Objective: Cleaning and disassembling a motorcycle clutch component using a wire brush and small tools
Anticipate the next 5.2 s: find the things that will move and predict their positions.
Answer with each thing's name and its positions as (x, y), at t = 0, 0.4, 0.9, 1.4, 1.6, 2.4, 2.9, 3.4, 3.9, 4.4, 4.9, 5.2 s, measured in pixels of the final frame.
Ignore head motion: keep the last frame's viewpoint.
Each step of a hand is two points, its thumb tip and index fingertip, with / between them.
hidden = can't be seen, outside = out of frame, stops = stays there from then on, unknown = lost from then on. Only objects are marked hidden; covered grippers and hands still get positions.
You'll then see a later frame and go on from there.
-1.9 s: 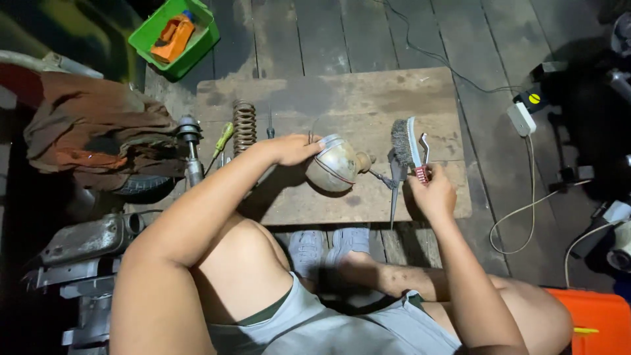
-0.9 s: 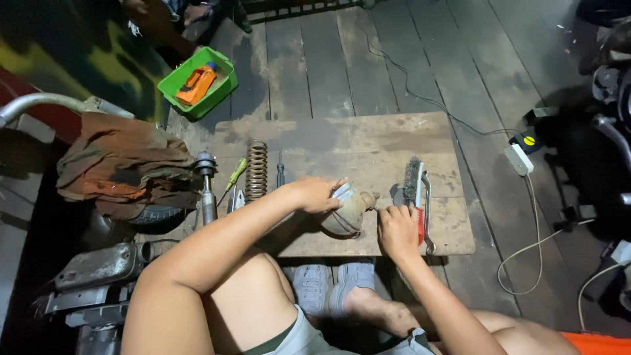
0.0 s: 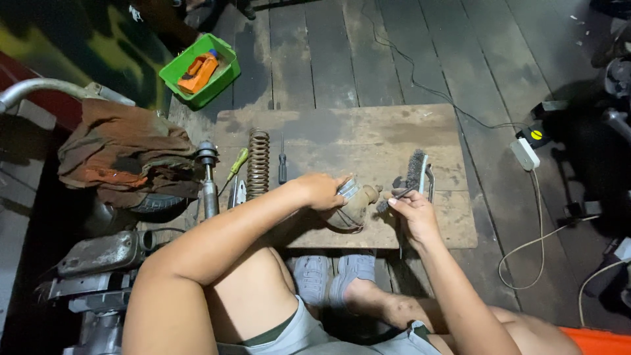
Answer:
small thin dark brush: (393, 200) (381, 198) (377, 202) (379, 202) (382, 201) (380, 200) (372, 210) (370, 208) stops
right hand: (393, 201)/(397, 192) (375, 202)/(377, 196) (376, 206)/(370, 201) (376, 209)/(370, 204) (382, 206)/(375, 201) (382, 210)/(378, 203) (372, 216)/(366, 210) (372, 213)/(365, 206) (369, 215)/(363, 206) (375, 211)/(368, 202) stops

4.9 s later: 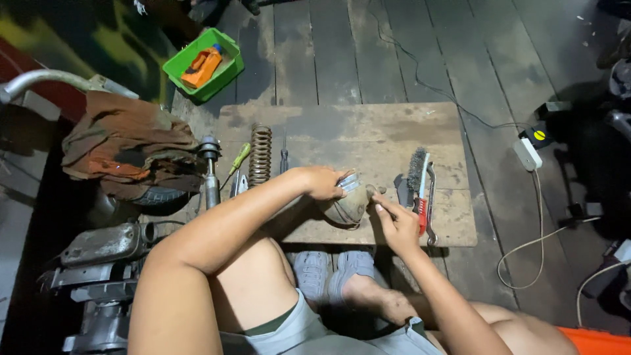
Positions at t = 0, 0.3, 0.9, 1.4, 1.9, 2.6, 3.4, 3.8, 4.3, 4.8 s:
right hand: (379, 208)/(374, 200) (379, 206)/(373, 200) (377, 206)/(373, 194) (372, 207)/(367, 196) (380, 205)/(375, 192) (379, 203)/(376, 188) (376, 204)/(372, 190) (375, 207)/(369, 191) (368, 214)/(361, 199) (384, 204)/(378, 190)

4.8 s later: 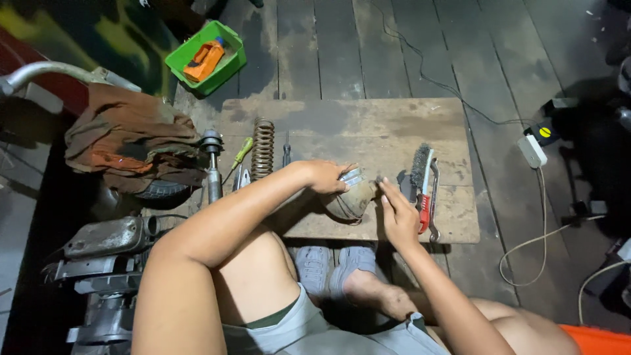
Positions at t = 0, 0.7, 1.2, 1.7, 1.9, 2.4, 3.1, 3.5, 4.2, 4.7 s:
round metal clutch component with shaft: (351, 195) (351, 194) (351, 186) (353, 188) (352, 193) (353, 189) (361, 194) (359, 193) (359, 188) (345, 183)
small thin dark brush: (382, 185) (388, 187) (384, 206) (384, 207) hidden hidden hidden hidden hidden hidden
left hand: (347, 188)/(354, 168) (346, 187)/(355, 167) (346, 173)/(348, 159) (349, 172)/(357, 146) (359, 177)/(372, 153) (357, 168)/(357, 161) (374, 200)/(380, 168) (370, 200)/(377, 168) (374, 208)/(365, 151) (350, 207)/(359, 153)
right hand: (385, 198)/(379, 184) (389, 200)/(383, 187) (388, 210)/(383, 204) (378, 207)/(385, 198) (378, 202)/(381, 173) (384, 196)/(384, 170) (391, 171)/(411, 187) (391, 173)/(407, 185) (391, 166)/(406, 177) (376, 159)/(383, 171)

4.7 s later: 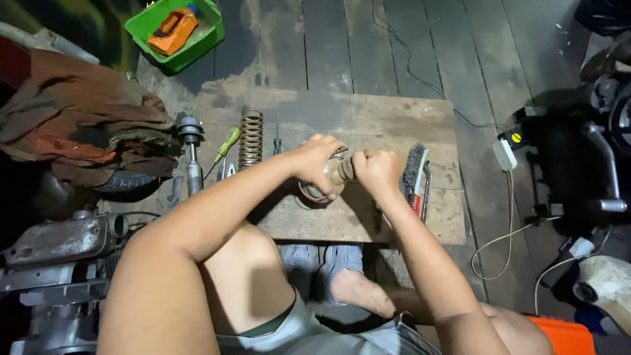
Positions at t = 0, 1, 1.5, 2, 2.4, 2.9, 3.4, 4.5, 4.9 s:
right hand: (361, 154)/(365, 167) (352, 167)/(367, 165) (357, 180)/(362, 154) (367, 167)/(371, 174) (365, 169)/(367, 168) (364, 190)/(363, 165) (360, 180)/(373, 170) (359, 180)/(374, 178) (360, 183)/(367, 166)

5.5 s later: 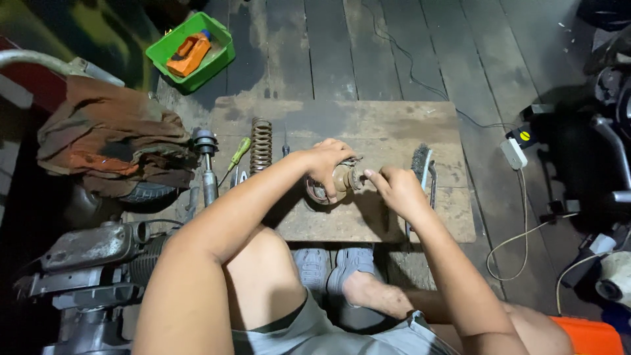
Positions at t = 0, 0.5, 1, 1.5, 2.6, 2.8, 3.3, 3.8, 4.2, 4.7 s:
small thin dark brush: hidden hidden hidden hidden hidden (388, 209) (384, 210) (380, 211) (387, 206) (369, 177)
small metal nut: (371, 175) (370, 176) (375, 176) (379, 172) (404, 147) (393, 153) (369, 168) (362, 186) stops
left hand: (333, 202)/(356, 157) (333, 201)/(356, 158) (333, 201)/(355, 159) (333, 199)/(355, 157) (332, 198)/(352, 151) stops
right hand: (370, 174)/(382, 187) (367, 175)/(378, 184) (373, 185)/(376, 173) (365, 179)/(377, 161) (372, 196)/(373, 183) (392, 152)/(392, 141) (370, 172)/(372, 171) (383, 204)/(392, 199) (387, 210)/(389, 194) (363, 183)/(365, 177)

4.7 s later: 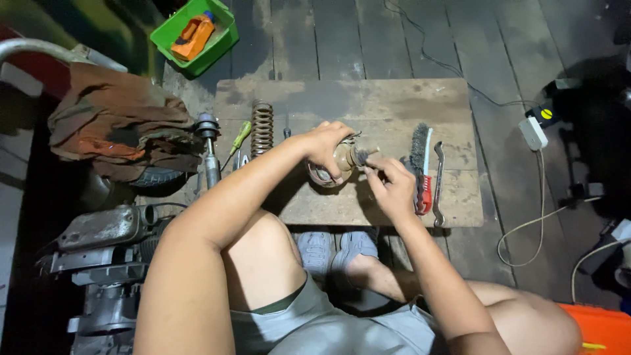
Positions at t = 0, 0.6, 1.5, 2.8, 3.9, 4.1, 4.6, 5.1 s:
round metal clutch component with shaft: (335, 161) (334, 162) (337, 164) (337, 163) (347, 169) (349, 170) (345, 172) (353, 160)
small thin dark brush: (371, 164) (385, 158) (384, 179) hidden hidden hidden hidden hidden
left hand: (339, 182)/(354, 134) (339, 183)/(354, 135) (337, 185)/(355, 136) (339, 184)/(358, 135) (349, 190)/(359, 140) (345, 192)/(358, 147) (349, 187)/(360, 149) (350, 186)/(357, 131)
right hand: (366, 169)/(367, 163) (389, 166)/(391, 163) (385, 186)/(392, 178) (357, 169)/(369, 150) (366, 185)/(380, 183) (365, 189)/(374, 182) (370, 181)/(380, 172) (368, 185)/(382, 170)

